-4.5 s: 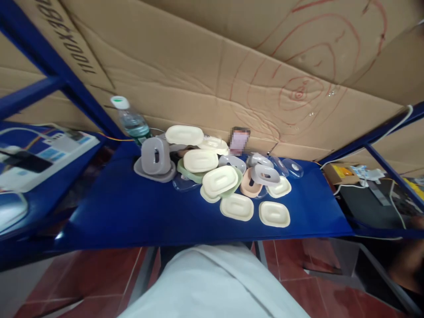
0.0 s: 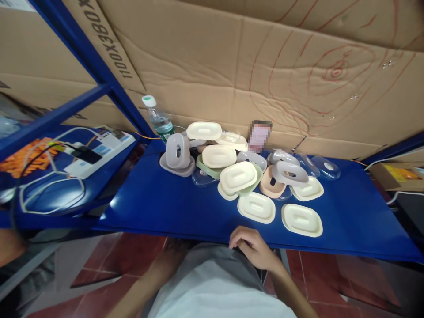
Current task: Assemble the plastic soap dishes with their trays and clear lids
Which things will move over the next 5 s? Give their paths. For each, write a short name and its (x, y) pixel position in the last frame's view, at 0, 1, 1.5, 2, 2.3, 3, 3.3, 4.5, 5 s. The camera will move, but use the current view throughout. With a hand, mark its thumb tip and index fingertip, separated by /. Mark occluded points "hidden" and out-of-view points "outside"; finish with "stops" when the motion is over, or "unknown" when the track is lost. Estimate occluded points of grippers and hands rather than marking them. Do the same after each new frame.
long cream oval tray: (238, 177) (195, 207) (183, 206) stops
cream oval tray: (256, 208) (239, 217) (241, 211) (221, 208) (227, 216) stops
green slotted soap dish: (253, 180) (253, 180) (252, 180) (249, 231) (235, 213) (232, 222) stops
green slotted soap dish: (209, 168) (209, 168) (209, 168) (209, 168) (209, 168) (209, 168) (208, 168) (247, 195) (241, 192)
left hand: (182, 261)/(193, 250) (180, 229)/(186, 220) (232, 232)/(231, 224) (219, 227)/(223, 216) (215, 232)/(220, 217) (215, 236)/(216, 220) (215, 234)/(215, 217) (215, 235)/(216, 219) (215, 236)/(212, 223)
right hand: (236, 241)/(230, 252) (246, 233)/(242, 222) (250, 202)/(246, 197) (249, 246)/(241, 241) (231, 234)/(225, 230) (230, 192)/(226, 185) (219, 186)/(217, 174) (261, 215)/(256, 209) (237, 207)/(232, 197)

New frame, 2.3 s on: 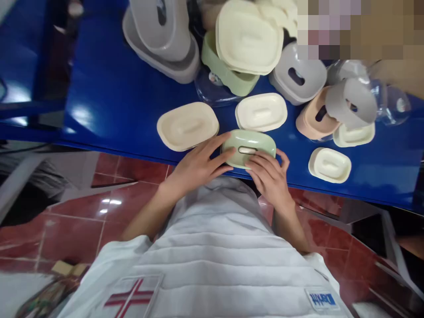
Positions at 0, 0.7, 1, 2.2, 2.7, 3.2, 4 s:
green slotted soap dish: (248, 148) (243, 155) (243, 152) stops
green slotted soap dish: (227, 69) (227, 69) (229, 63) (281, 128) (280, 120) (302, 133) (380, 161)
left hand: (230, 166)/(237, 151) (228, 170)/(233, 154) (230, 168)/(234, 149) (229, 168)/(234, 152) (230, 170)/(229, 156) (227, 167)/(230, 161) (226, 168)/(230, 163)
right hand: (249, 170)/(242, 166) (261, 119)/(254, 106) (244, 105)/(241, 84) (290, 156)/(288, 147) (266, 142)/(261, 127) (306, 162)/(306, 154) (326, 157)/(326, 146)

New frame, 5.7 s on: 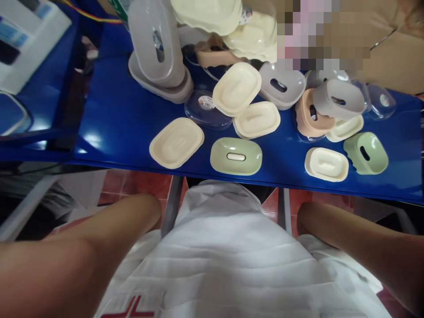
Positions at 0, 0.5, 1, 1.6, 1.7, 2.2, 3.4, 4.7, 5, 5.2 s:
long cream oval tray: (176, 142) (176, 142) (176, 142) (176, 142) (176, 142) (176, 142) (176, 142) (206, 153) (208, 153) (197, 146)
green slotted soap dish: (236, 156) (236, 156) (236, 156) (236, 157) (236, 155) (236, 160) (224, 160) (401, 154) stops
clear lid with sticker: (208, 108) (208, 108) (208, 108) (208, 108) (209, 111) (217, 131) (223, 158) (406, 153) stops

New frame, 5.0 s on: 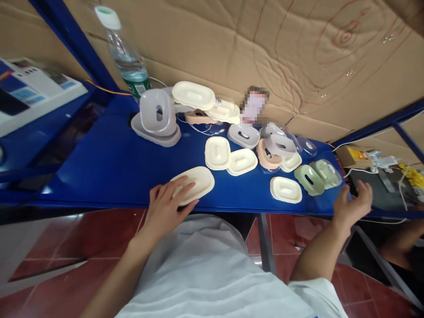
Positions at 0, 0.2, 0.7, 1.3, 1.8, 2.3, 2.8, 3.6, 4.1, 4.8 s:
long cream oval tray: (191, 185) (182, 179) (165, 172) stops
cream oval tray: (217, 153) (217, 153) (217, 153) (221, 196) (230, 190) (221, 185) (220, 187) hidden hidden hidden
grey slotted soap dish: (243, 135) (243, 135) (244, 133) (226, 176) (230, 189) (221, 186) (219, 189) (215, 188) (213, 191) (343, 169)
clear lid with sticker: hidden hidden hidden (243, 137) (243, 137) (243, 137) (241, 137) (218, 185) (216, 188) (344, 168)
left hand: (193, 197)/(194, 185) (187, 190)/(184, 179) (179, 185)/(188, 173) (215, 204)/(225, 196) (214, 204)/(223, 193) (209, 199)/(215, 190) (207, 200)/(211, 189) (207, 201)/(205, 175) (207, 204)/(207, 178) (154, 193)/(155, 184)

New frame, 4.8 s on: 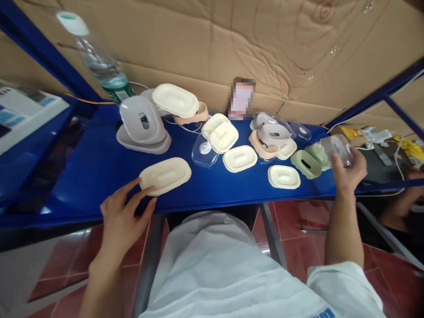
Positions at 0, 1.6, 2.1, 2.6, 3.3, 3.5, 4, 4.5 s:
green slotted soap dish: (306, 163) (294, 158) (287, 176) (287, 176) (248, 183) (228, 189) (221, 192) (219, 185)
cream oval tray: (284, 177) (248, 207) (240, 200) (228, 191) (222, 191) (209, 190) (220, 190) (221, 183)
grey slotted soap dish: (337, 150) (332, 162) stops
clear lid with sticker: (339, 148) (333, 161) stops
left hand: (153, 198)/(153, 189) (268, 228)/(271, 228) (252, 223)/(255, 220) (218, 205)/(230, 195) (208, 192)/(223, 182) (214, 205)/(216, 185) (203, 196)/(205, 181) (211, 162)/(208, 141)
right hand: (330, 156)/(350, 150) (296, 172)/(295, 168) (289, 194)/(289, 190) (292, 199)/(304, 194) (257, 197)/(247, 193) (238, 204)/(226, 202) (225, 209)/(212, 206) (227, 200)/(227, 183)

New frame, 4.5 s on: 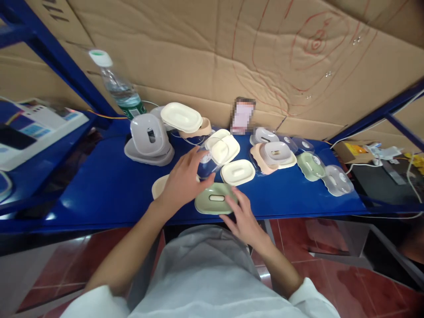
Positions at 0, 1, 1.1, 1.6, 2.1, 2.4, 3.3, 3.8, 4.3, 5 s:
long cream oval tray: (162, 186) (162, 186) (162, 186) (174, 187) (173, 187) (174, 190) hidden hidden hidden hidden
green slotted soap dish: (217, 199) (218, 199) (218, 202) (283, 189) (301, 182) stops
clear lid with sticker: (211, 159) (218, 197) (218, 199) (285, 188) (303, 180) stops
peach slotted soap dish: (263, 159) (263, 159) (263, 159) (263, 159) (262, 157) (260, 161) (209, 201) (209, 203) (209, 204) (206, 208)
left hand: (210, 176)/(207, 155) (219, 219)/(222, 196) (217, 218)/(222, 197) (189, 205)/(198, 191) (172, 206)/(176, 197) (172, 205)/(176, 198) (200, 217)/(202, 199) (198, 218)/(199, 201) (200, 217)/(199, 200) (196, 219)/(194, 200)
right hand: (224, 215)/(224, 198) (227, 215)/(225, 195) (227, 215)/(223, 196) (288, 208)/(298, 192) (262, 170)/(265, 164) (265, 178)/(266, 169) (219, 220)/(213, 212) (219, 222)/(213, 213) (221, 220)/(219, 205) (221, 221)/(217, 205)

